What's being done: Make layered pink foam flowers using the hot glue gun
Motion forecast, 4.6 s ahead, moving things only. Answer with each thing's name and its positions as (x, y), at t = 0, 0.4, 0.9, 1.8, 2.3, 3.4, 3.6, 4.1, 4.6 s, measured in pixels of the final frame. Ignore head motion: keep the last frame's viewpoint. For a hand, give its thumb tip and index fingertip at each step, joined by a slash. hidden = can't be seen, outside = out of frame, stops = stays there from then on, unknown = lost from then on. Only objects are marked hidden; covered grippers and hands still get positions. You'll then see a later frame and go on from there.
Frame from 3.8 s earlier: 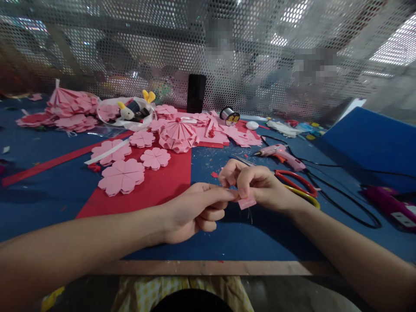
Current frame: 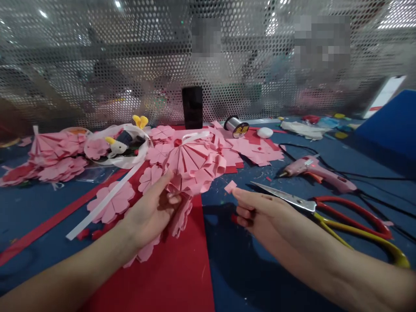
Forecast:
pleated pink flower ornament: (194, 166) (193, 166) (195, 166) (200, 170) (201, 171) (204, 174) (204, 174) (197, 169) (192, 167)
left hand: (170, 171)/(166, 181) (171, 171)/(168, 182) (174, 173)/(170, 179) (177, 175)/(170, 187) (177, 176)/(171, 187) unknown
right hand: (231, 187)/(240, 200) (227, 187)/(238, 202) (228, 188)/(234, 202) (224, 188)/(227, 199) (225, 187)/(229, 199) (226, 191)/(227, 197) (224, 194)/(226, 199) (232, 189)/(230, 191) (236, 176)/(239, 184)

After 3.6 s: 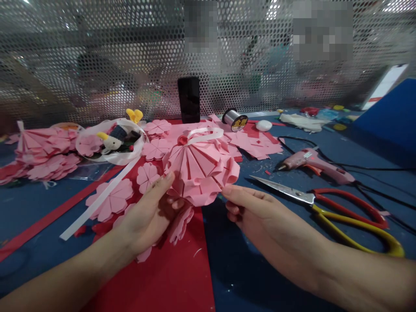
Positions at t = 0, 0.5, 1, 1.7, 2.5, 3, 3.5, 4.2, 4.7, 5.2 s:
pleated pink flower ornament: (202, 169) (195, 164) (191, 160) (201, 173) (199, 172) (200, 172) (200, 174) (198, 172) (200, 172) (199, 169)
left hand: (176, 173)/(172, 180) (168, 167)/(163, 179) (163, 165)/(160, 175) (177, 173)/(175, 175) (178, 173)/(171, 182) (179, 173)/(171, 186) (179, 175)/(168, 189) (178, 173)/(167, 189) (177, 172)/(182, 179) (179, 175)/(180, 179)
right hand: (223, 189)/(224, 195) (231, 184)/(229, 185) (235, 170)/(239, 179) (214, 191)/(214, 196) (212, 192)/(218, 201) (213, 190)/(214, 196) (215, 187)/(216, 197) (216, 184)/(218, 196) (216, 186)/(217, 193) (214, 188)/(220, 198)

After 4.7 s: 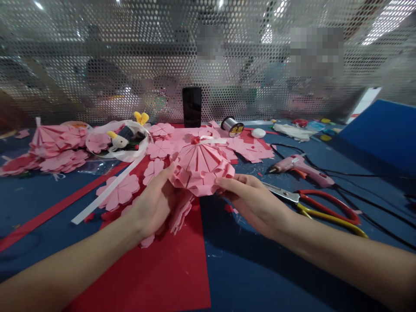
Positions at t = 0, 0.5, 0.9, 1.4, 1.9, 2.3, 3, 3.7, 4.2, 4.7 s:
pleated pink flower ornament: (202, 167) (200, 165) (202, 167) (196, 162) (194, 159) (192, 157) (193, 158) (193, 158) (194, 158) (205, 166)
left hand: (182, 166)/(185, 173) (183, 169)/(183, 174) (183, 171)/(186, 176) (177, 165)/(177, 171) (173, 166)/(172, 172) (173, 164)/(181, 172) (176, 165)/(187, 175) (176, 165)/(186, 175) (176, 165)/(187, 176) (194, 172)/(199, 192)
right hand: (214, 179)/(215, 186) (213, 181)/(217, 191) (213, 182)/(217, 189) (218, 176)/(209, 187) (220, 170)/(210, 186) (225, 169)/(230, 178) (235, 165)/(236, 169) (235, 165)/(238, 170) (240, 165)/(233, 157) (229, 161)/(232, 173)

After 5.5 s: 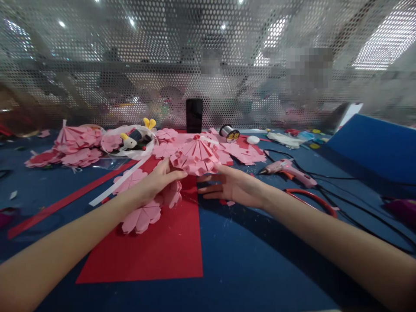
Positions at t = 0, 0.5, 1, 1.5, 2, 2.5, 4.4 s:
pleated pink flower ornament: (196, 156) (195, 164) (192, 169) stops
left hand: (188, 174)/(182, 170) (188, 173)/(179, 172) (187, 181)/(172, 182) (185, 182)/(179, 193) (246, 294)/(230, 282) (244, 296)/(225, 293) (223, 213)/(226, 215)
right hand: (212, 167)/(206, 173) (215, 201)/(214, 199) unknown

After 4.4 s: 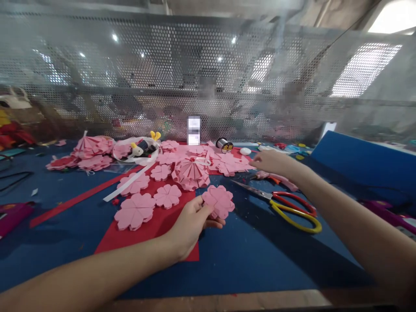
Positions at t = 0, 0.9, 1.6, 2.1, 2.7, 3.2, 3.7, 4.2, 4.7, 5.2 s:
flat pink foam flower: (218, 201) (218, 194) (214, 191) (217, 196) (218, 197) (216, 195) (215, 195) (213, 194) (214, 194) (220, 199)
pink hot glue gun: (274, 176) (276, 147) (258, 167) (247, 178) (247, 175) (248, 177) (246, 175) (245, 181) (249, 174) (250, 177)
left hand: (217, 205)/(219, 207) (216, 196)/(212, 206) (210, 196)/(208, 207) (214, 201)/(205, 210) (213, 202)/(206, 210) (210, 201)/(203, 210) (210, 200)/(203, 209) (209, 198)/(203, 209) (209, 199)/(202, 209) (213, 204)/(205, 214)

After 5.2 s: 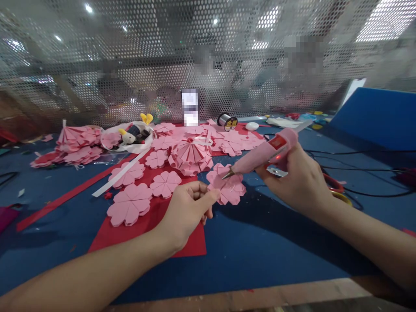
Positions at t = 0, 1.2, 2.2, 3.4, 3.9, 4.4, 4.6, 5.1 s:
flat pink foam flower: (226, 184) (219, 178) (222, 180) (222, 181) (224, 182) (226, 183) (224, 182) (221, 181)
pink hot glue gun: (265, 153) (269, 151) (268, 159) (296, 148) (275, 132) (265, 142) (267, 142) (269, 157)
right hand: (259, 165)/(275, 162) (274, 158)/(279, 157) (275, 162)/(275, 161) (281, 151)/(293, 131) (269, 147)/(287, 150) (273, 151)/(279, 156) (275, 150)/(283, 157) (283, 152)/(279, 148)

